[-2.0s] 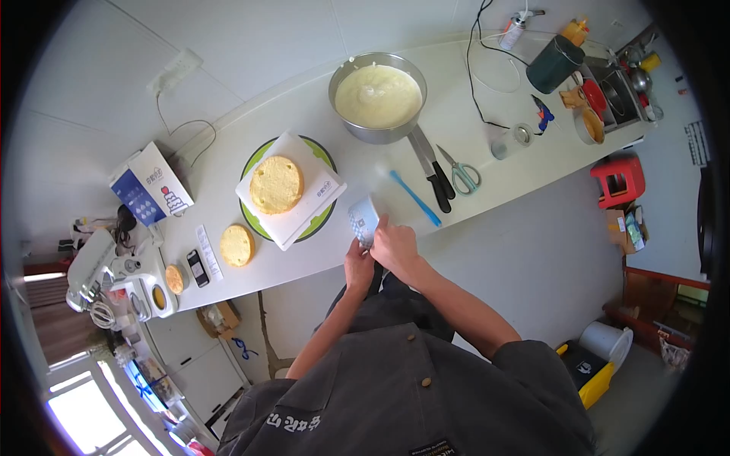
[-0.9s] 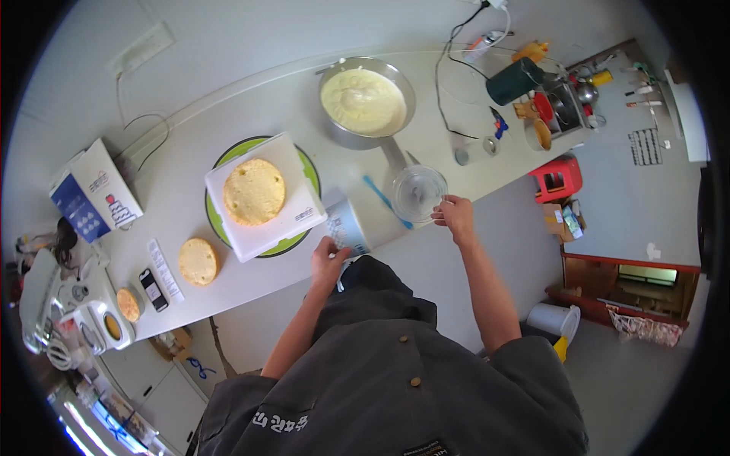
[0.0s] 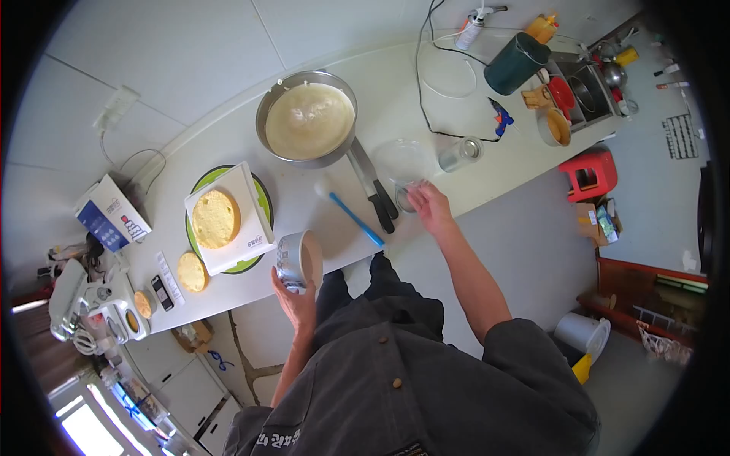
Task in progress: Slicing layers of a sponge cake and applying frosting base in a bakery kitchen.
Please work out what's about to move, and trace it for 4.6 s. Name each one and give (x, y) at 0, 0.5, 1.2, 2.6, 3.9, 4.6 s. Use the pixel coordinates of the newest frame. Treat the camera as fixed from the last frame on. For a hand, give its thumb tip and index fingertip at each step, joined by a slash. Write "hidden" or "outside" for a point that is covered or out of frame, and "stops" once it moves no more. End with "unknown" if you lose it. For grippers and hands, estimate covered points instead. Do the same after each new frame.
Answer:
blue and white paper tub: (300, 261) (318, 258) (319, 248) (326, 269) (277, 276) (241, 301)
clear plastic lid: (405, 164) (403, 145) (403, 145) (403, 145) hidden hidden
pink round filling layer: (307, 262) (319, 257) hidden (322, 266) hidden (235, 296)
teal-handled scissors: (405, 196) (405, 186) (374, 274) (429, 202) (357, 261) (357, 261)
left hand: (312, 281)/(272, 268) (311, 274)/(285, 259) (322, 265)/(290, 244) (301, 260)/(294, 247) (208, 308)/(218, 285) (211, 327)/(205, 280)
right hand: (422, 185)/(417, 182) (408, 202)/(411, 187) (368, 279)/(367, 266) (430, 206)/(431, 195) (257, 232)/(258, 223) (232, 205)/(229, 219)

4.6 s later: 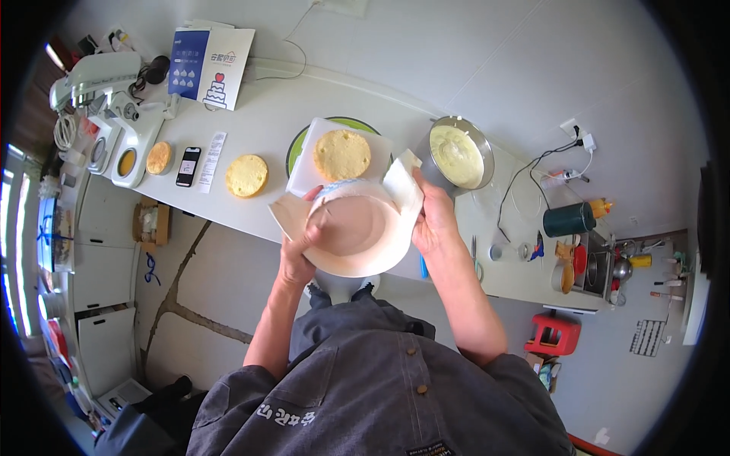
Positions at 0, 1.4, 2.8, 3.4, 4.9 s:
blue and white paper tub: (354, 234) (357, 240) (303, 236) (325, 259) (304, 252)
pink round filling layer: (351, 226) (308, 219) (305, 178) (313, 194) (327, 203)
left hand: (323, 232)/(317, 190) (280, 237)/(285, 209) (257, 180)/(281, 154) (264, 193)/(295, 168) (281, 186)/(304, 165)
right hand: (419, 163)/(399, 168) (429, 187)/(410, 179) (364, 166)/(350, 170) (362, 172)/(350, 178) (393, 187)/(373, 168)

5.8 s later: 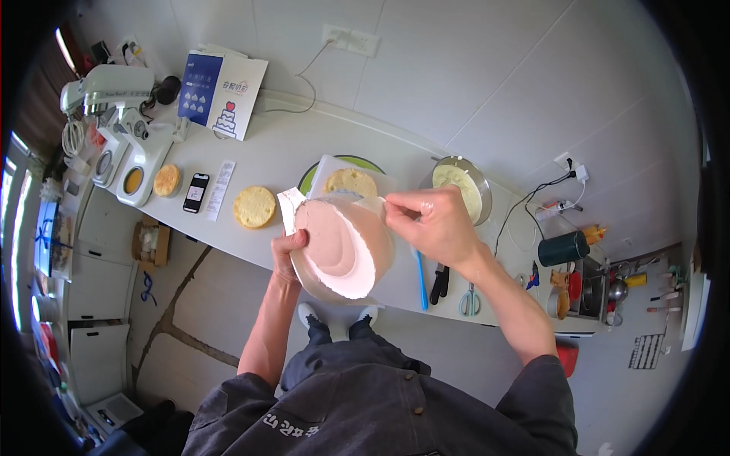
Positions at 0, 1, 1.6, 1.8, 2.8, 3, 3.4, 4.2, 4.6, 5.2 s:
blue and white paper tub: (314, 283) (390, 233) (392, 237) (394, 237) (365, 174) (367, 166) (393, 154) (507, 168) (605, 222) (501, 241)
pink round filling layer: (342, 246) (374, 221) (370, 218) (367, 217) (322, 182) (313, 176) (335, 180) (301, 203) (293, 218) (302, 217)
left hand: (301, 233)/(321, 210) (343, 232)/(331, 204) (385, 240)/(363, 221) (375, 237)/(359, 229) (304, 191)/(318, 187) (296, 187)/(308, 183) (316, 190)/(328, 180) (290, 217)/(298, 203) (278, 227)/(281, 210) (295, 222)/(288, 211)
right hand: (396, 213)/(392, 208) (394, 211)/(385, 217) (399, 216)/(389, 221) (400, 215)/(391, 220) (388, 163)/(366, 155) (396, 158)/(378, 149) (421, 133)/(403, 134) (538, 165)/(524, 153) (623, 252)/(618, 235) (511, 255)/(508, 251)

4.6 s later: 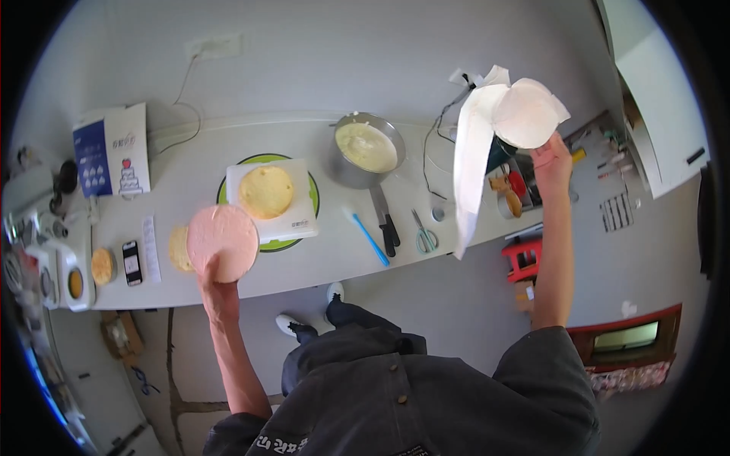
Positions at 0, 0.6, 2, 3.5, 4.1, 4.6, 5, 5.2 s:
blue and white paper tub: (521, 114) (427, 172) (411, 148) stops
pink round filling layer: (222, 243) (247, 226) (283, 193) (264, 181) stops
left hand: (213, 259)/(209, 241) (225, 246)/(215, 238) (266, 205)/(277, 208) (245, 208)/(243, 208) (237, 211)/(239, 205) (237, 211)/(238, 207) (232, 216)/(232, 213) (233, 222)/(235, 218)
right hand: (551, 133)/(539, 120) (443, 181)/(438, 178) (318, 194)/(313, 198) (288, 186)/(290, 192) (288, 195)/(291, 196) (299, 204)/(303, 204) (283, 225)/(286, 226) (288, 228)/(289, 231)

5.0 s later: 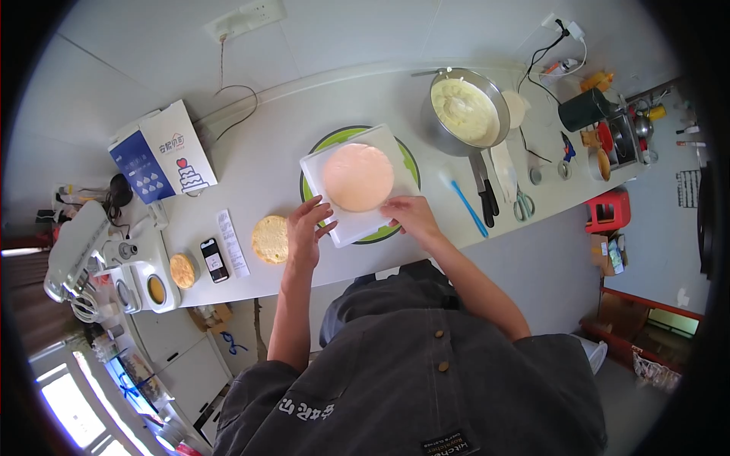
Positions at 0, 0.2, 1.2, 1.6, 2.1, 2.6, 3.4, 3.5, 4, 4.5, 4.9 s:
sponge cake layer with browned crust: (271, 238) (271, 238) (271, 238) (271, 238) (271, 238) (271, 238) (292, 242) (310, 247) (363, 188) (360, 177) (361, 178)
left hand: (324, 209)/(321, 199) (326, 215)/(326, 204) (311, 181)/(323, 182) (314, 182)/(326, 185) (314, 195)/(319, 192) (299, 277)/(299, 273) (270, 245)/(272, 236) (289, 246)/(296, 236) (330, 204)/(322, 191) (333, 191)/(324, 184) (346, 203)/(328, 187)
right hand: (383, 210)/(384, 207) (388, 212)/(388, 211) (399, 169)/(396, 163) (390, 164)/(384, 157) (394, 147)/(392, 140) (452, 196)/(457, 213) (371, 267)/(367, 238) (353, 263)/(341, 239) (378, 183)/(376, 167) (375, 164)/(380, 143) (385, 170)/(385, 149)

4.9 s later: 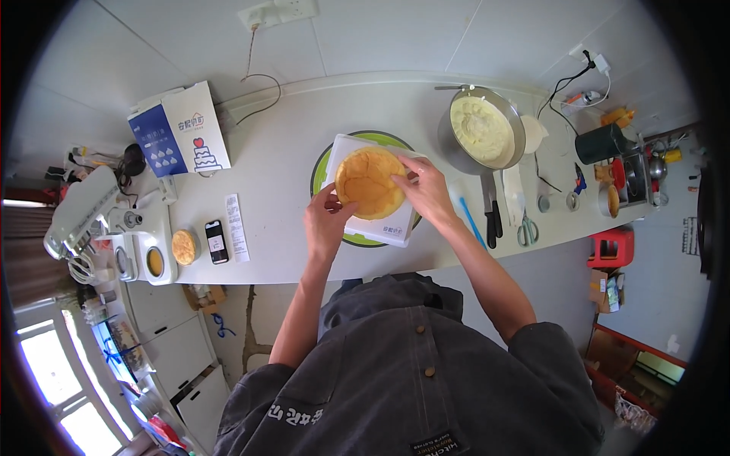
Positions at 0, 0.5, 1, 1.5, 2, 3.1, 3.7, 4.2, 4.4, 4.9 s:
blue-handled spatula: (470, 219) (470, 219) (470, 219) (470, 219) (470, 216) (511, 138) (503, 123) (514, 129) (509, 122) (515, 128)
left hand: (353, 204)/(338, 186) (355, 207)/(337, 188) (395, 195)/(405, 173) (394, 194)/(400, 167) (366, 257)/(366, 238) (465, 161)/(437, 142) (466, 162)/(436, 144) (471, 173)/(442, 153) (461, 212)/(441, 188) (400, 273)/(389, 255)
right hand: (395, 178)/(398, 157) (398, 177)/(401, 159) (447, 257)/(455, 243) (455, 306)/(465, 296) (465, 243)/(467, 231) (524, 156)/(515, 144) (506, 132)/(508, 136) (520, 145)/(512, 146) (523, 140)/(518, 132) (539, 147)/(534, 137)

